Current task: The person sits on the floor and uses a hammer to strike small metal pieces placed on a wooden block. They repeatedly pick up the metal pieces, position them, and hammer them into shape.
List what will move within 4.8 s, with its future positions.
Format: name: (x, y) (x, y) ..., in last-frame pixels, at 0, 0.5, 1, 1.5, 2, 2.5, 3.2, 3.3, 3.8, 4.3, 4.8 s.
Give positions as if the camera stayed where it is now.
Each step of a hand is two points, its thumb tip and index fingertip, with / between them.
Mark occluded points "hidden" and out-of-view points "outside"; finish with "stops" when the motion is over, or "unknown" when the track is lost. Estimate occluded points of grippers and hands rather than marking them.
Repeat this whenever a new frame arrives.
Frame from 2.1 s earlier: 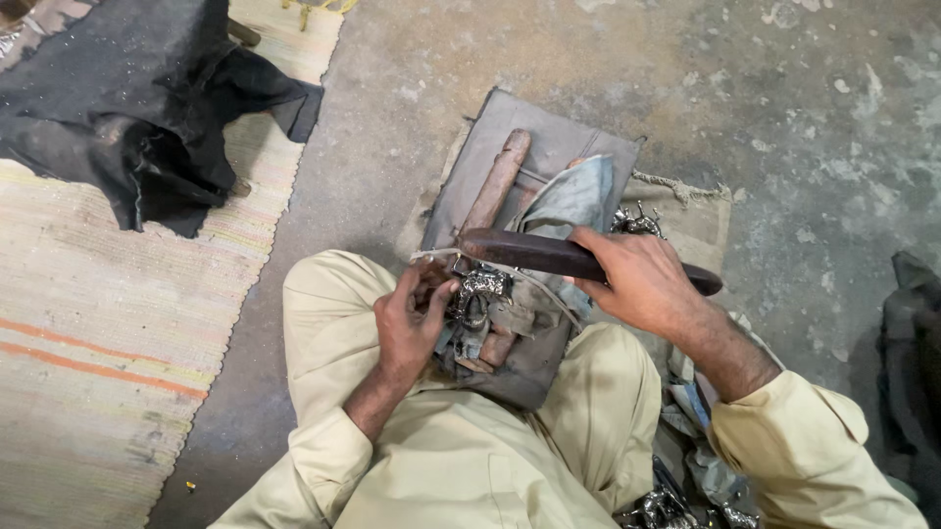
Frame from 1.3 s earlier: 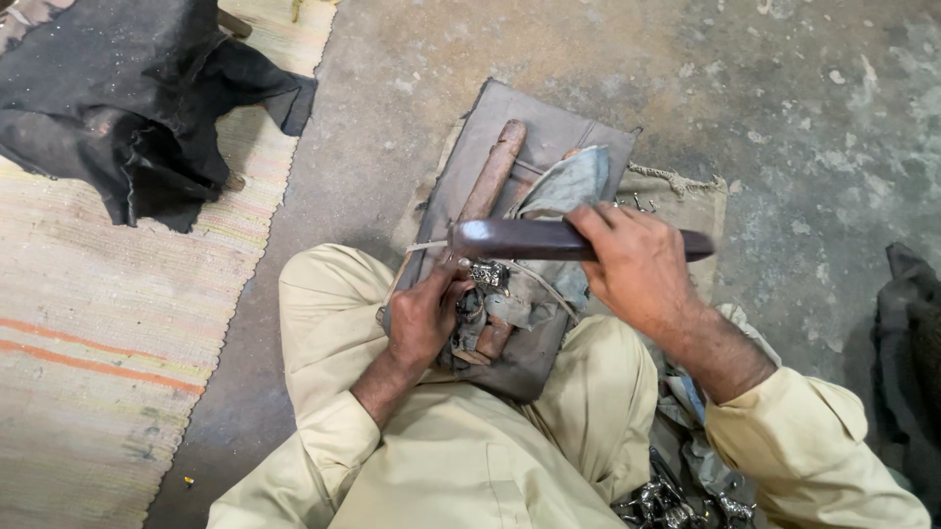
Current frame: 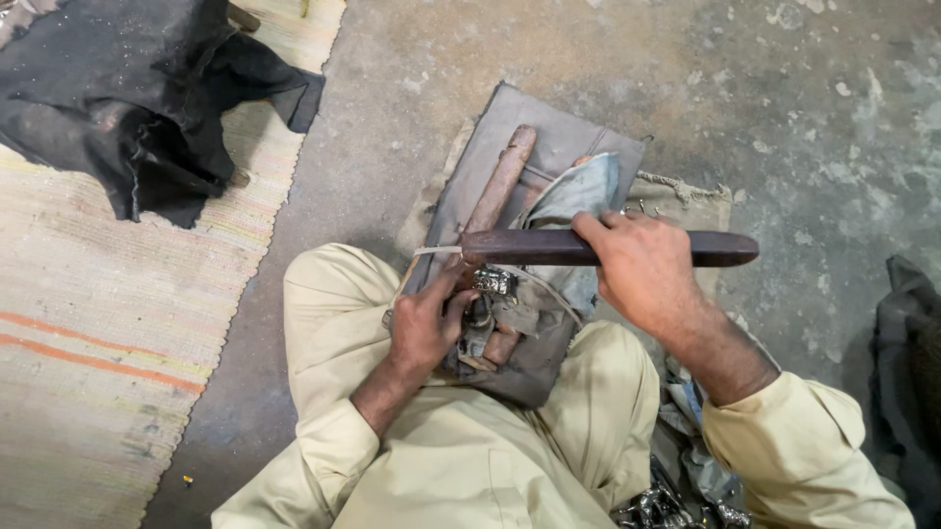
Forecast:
dark wooden mallet stick: (609, 248) (670, 362) (661, 476) stops
small brown chisel: (469, 273) (369, 274) (459, 279) (461, 284) (480, 298) (453, 320) (456, 322) (458, 324) (461, 331) (464, 329) (433, 278)
silver metal deer figurine: (496, 282) (496, 282) (496, 282) (494, 287) (552, 304) (500, 281) (493, 277) stops
grey holding strap: (516, 270) (516, 270) (511, 273) (514, 267) (507, 278) (498, 306) (489, 305) (489, 306) (497, 319) (498, 310) (492, 296)
left hand: (472, 292)/(462, 262) (379, 290)/(382, 281) (448, 291)/(468, 272) (447, 291)/(461, 270) (470, 300)/(494, 267) (451, 325)/(465, 303) (461, 334)/(464, 310) (462, 332)/(465, 313) (462, 342)/(467, 319) (456, 339)/(466, 321) (455, 305)/(442, 265)
right hand: (607, 256)/(585, 227) (658, 350)/(658, 364) (626, 368)/(624, 362) (489, 317)/(494, 333) (588, 312)/(589, 309) (508, 257)/(506, 249) (512, 312)/(527, 296) (514, 311)/(530, 292) (515, 335)/(534, 299) (516, 328)/(530, 299) (513, 326)/(528, 294)

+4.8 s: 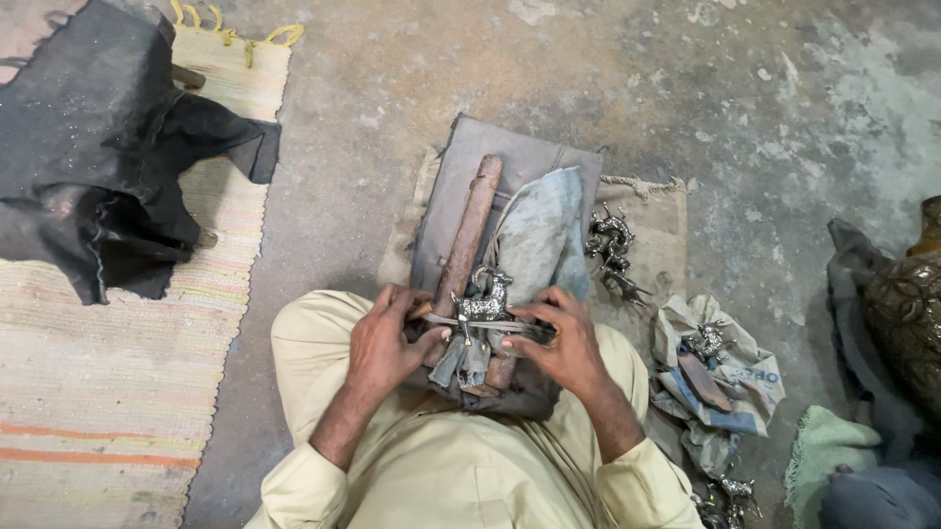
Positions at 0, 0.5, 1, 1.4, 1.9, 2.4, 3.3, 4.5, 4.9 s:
dark wooden mallet stick: (668, 465) (668, 465) (668, 465) (667, 474) (664, 473) (674, 377) (586, 245) (584, 248) (584, 264)
small brown chisel: (421, 310) (381, 288) (384, 283) (385, 280) (405, 279) (487, 265) (495, 278) (490, 292) (486, 298)
left hand: (446, 334)/(427, 295) (386, 300)/(388, 284) (403, 299)/(396, 276) (403, 299)/(401, 277) (419, 300)/(419, 276) (487, 289)/(493, 267) (491, 301)/(493, 270) (485, 310)/(486, 281) (482, 314)/(488, 290)
right hand: (506, 345)/(515, 311) (541, 338)/(546, 308) (607, 447)/(629, 419) (607, 432)/(632, 409) (624, 422)/(621, 418) (667, 372)/(657, 371) (619, 271)/(606, 232) (610, 269)/(611, 244) (621, 281)/(605, 250)

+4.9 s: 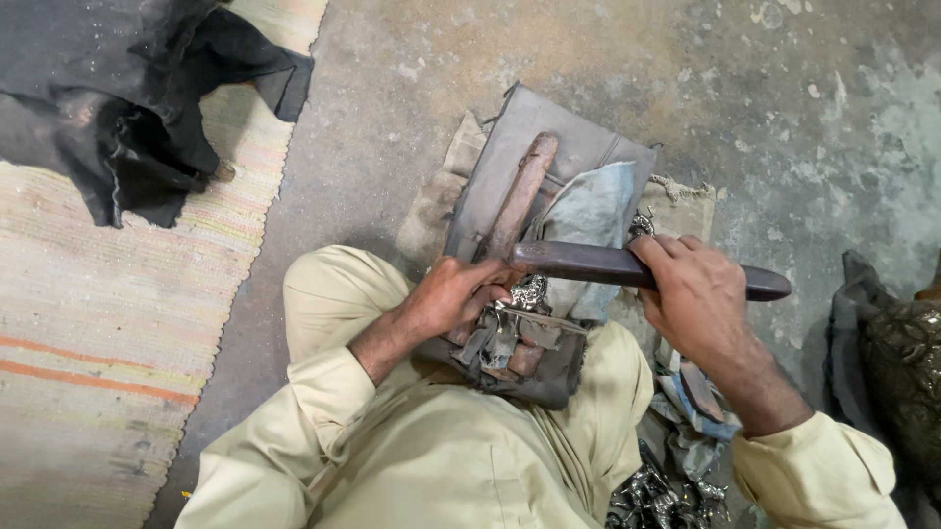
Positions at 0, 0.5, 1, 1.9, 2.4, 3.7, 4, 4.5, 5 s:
dark wooden mallet stick: (648, 270) (651, 277) (648, 279) (652, 270) (619, 281) (621, 233) (639, 246) (622, 226) (622, 221)
small brown chisel: (509, 279) (506, 285) (505, 285) (506, 281) (491, 271) (491, 277) (486, 278) (491, 282) (491, 284)
left hand: (501, 295)/(511, 272) (496, 298)/(506, 279) (494, 300)/(508, 276) (505, 299)/(507, 272) (503, 288)/(492, 268) (495, 290)/(489, 271) stops
right hand: (650, 284)/(640, 251) (651, 288)/(641, 256) (650, 291)/(643, 259) (647, 286)/(644, 249) (607, 305)/(620, 282) (621, 252)/(615, 216) (637, 260)/(617, 229) (615, 242)/(617, 213) (620, 242)/(620, 209)

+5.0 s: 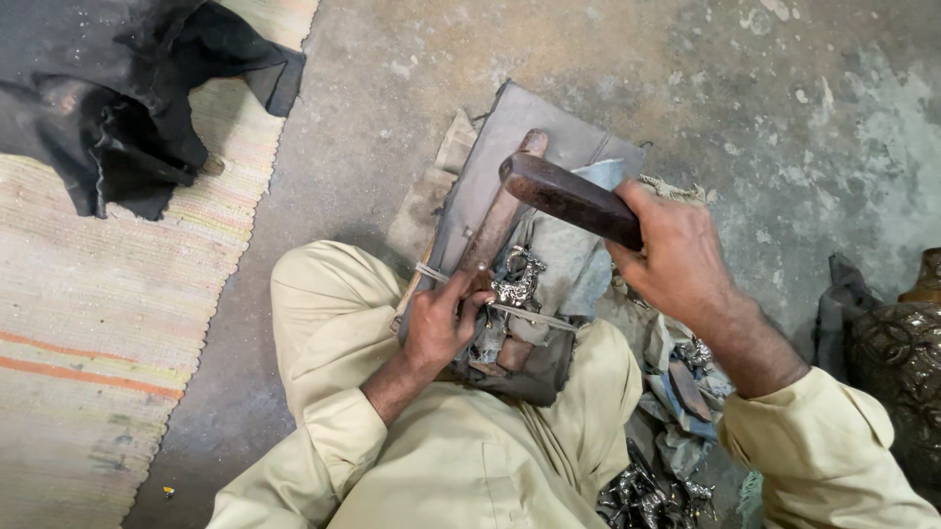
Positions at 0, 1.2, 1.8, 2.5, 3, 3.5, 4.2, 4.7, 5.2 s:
dark wooden mallet stick: (610, 217) (610, 220) (626, 236) (607, 254) (633, 241) (639, 253) (638, 259) (615, 272) (623, 264)
small brown chisel: (481, 281) (484, 272) (482, 268) (505, 240) (512, 251) (505, 256) (501, 266) (472, 242) (509, 268)
left hand: (481, 294)/(480, 274) (486, 286)/(482, 257) (484, 289)/(483, 267) (502, 266)/(507, 235) (503, 274)/(507, 247) (499, 277)/(501, 246) (496, 287)/(495, 258) (483, 268)/(478, 247) (516, 289)/(503, 258)
right hand: (608, 239)/(609, 206) (608, 240)/(606, 205) (621, 250)/(606, 218) (589, 282)/(604, 265) (625, 258)/(635, 233) (629, 267)/(628, 239) (639, 277)/(633, 243) (605, 292)/(618, 269) (606, 281)/(615, 250)

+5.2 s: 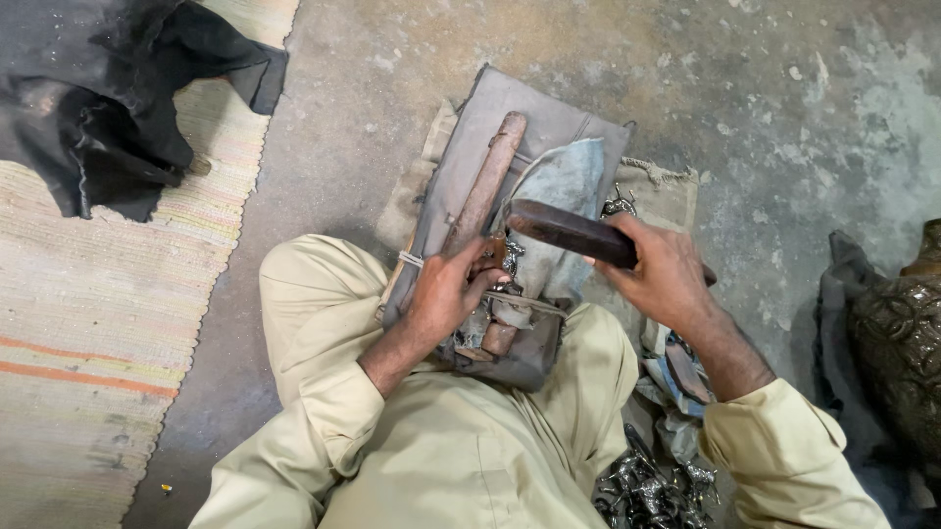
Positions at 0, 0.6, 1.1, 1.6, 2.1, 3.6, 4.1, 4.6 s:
dark wooden mallet stick: (610, 245) (646, 231) (648, 242) (639, 245) (634, 241) (634, 254) stops
left hand: (504, 276)/(491, 245) (504, 270)/(488, 247) (499, 275)/(489, 248) (501, 274)/(499, 252) (500, 277)/(494, 254) (487, 275)/(484, 251) stops
right hand: (594, 263)/(601, 232) (641, 249)/(619, 210) (639, 255)/(625, 222) (634, 262)/(628, 226) (626, 252)/(631, 224) (625, 269)/(619, 233) stops

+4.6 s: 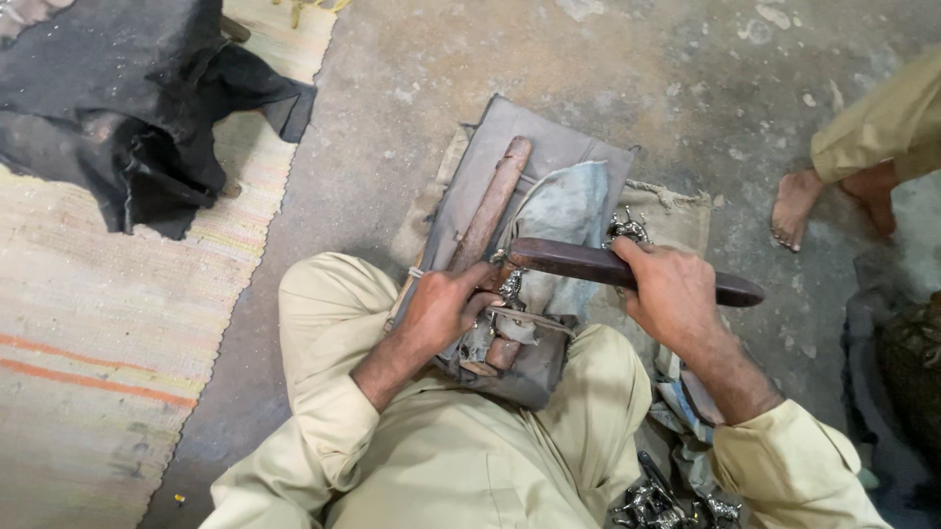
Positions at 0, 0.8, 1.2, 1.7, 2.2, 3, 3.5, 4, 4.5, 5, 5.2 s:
dark wooden mallet stick: (635, 272) (625, 261) (637, 229) (605, 249) (630, 246) (649, 261) (650, 269) (646, 274) (643, 275) (639, 277) (630, 273)
small brown chisel: (498, 276) (499, 271) (498, 274) (496, 258) (501, 272) (512, 278) (512, 273) (510, 275) (506, 275) stops
left hand: (496, 298)/(491, 273) (493, 288)/(487, 272) (499, 293)/(490, 270) (506, 282)/(490, 250) (515, 290)/(501, 259) (516, 294)/(508, 273) (510, 293)/(508, 266) (503, 293)/(505, 267) (502, 291)/(504, 265) (501, 289)/(500, 263) (494, 288)/(501, 259)
right hand: (632, 289)/(621, 253) (620, 279)/(610, 242) (614, 255)/(630, 233) (593, 276)/(610, 255) (622, 265)/(608, 230) (646, 280)/(635, 246) (648, 284)/(637, 249) (638, 283)/(635, 254) (639, 290)/(631, 256) (624, 287)/(626, 257) (622, 287)/(623, 255)

